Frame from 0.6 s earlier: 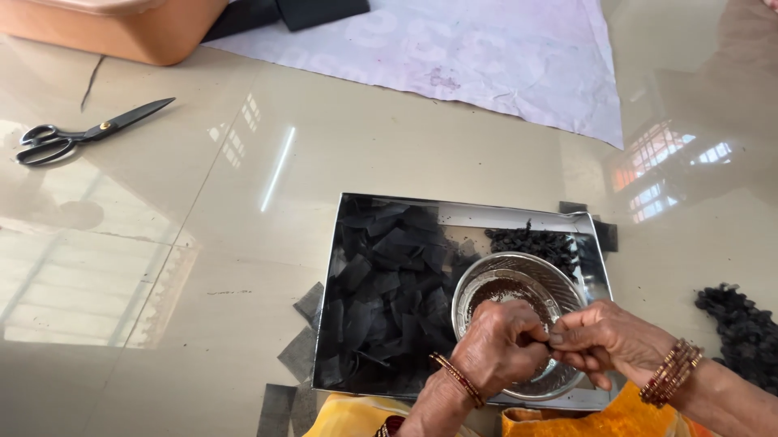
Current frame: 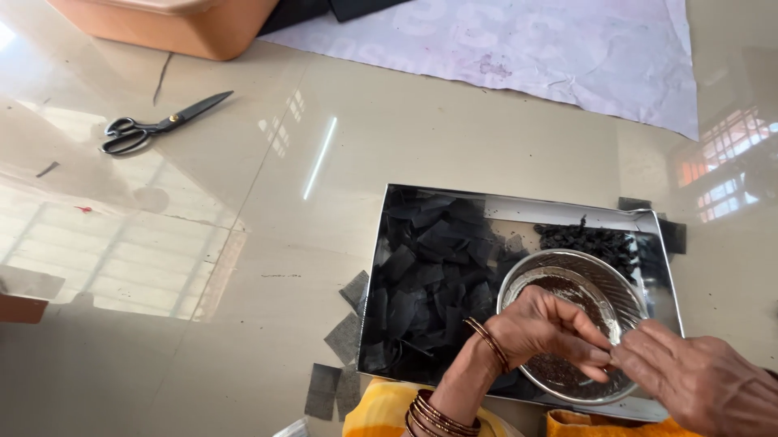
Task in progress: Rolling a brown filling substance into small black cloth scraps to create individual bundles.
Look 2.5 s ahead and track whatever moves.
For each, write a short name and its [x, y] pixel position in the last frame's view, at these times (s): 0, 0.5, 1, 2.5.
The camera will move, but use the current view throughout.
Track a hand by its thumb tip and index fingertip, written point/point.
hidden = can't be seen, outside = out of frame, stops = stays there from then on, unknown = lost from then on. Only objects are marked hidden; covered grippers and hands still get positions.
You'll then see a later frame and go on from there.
small black cloth bundle: [610, 357] [602, 334] [612, 349] [569, 224]
left hand: [591, 353]/[597, 347] [603, 345]/[597, 338] [599, 340]/[602, 335] [439, 269]/[420, 255]
right hand: [646, 377]/[623, 346] [607, 325]/[619, 357] [651, 368]/[620, 329] [570, 217]/[578, 228]

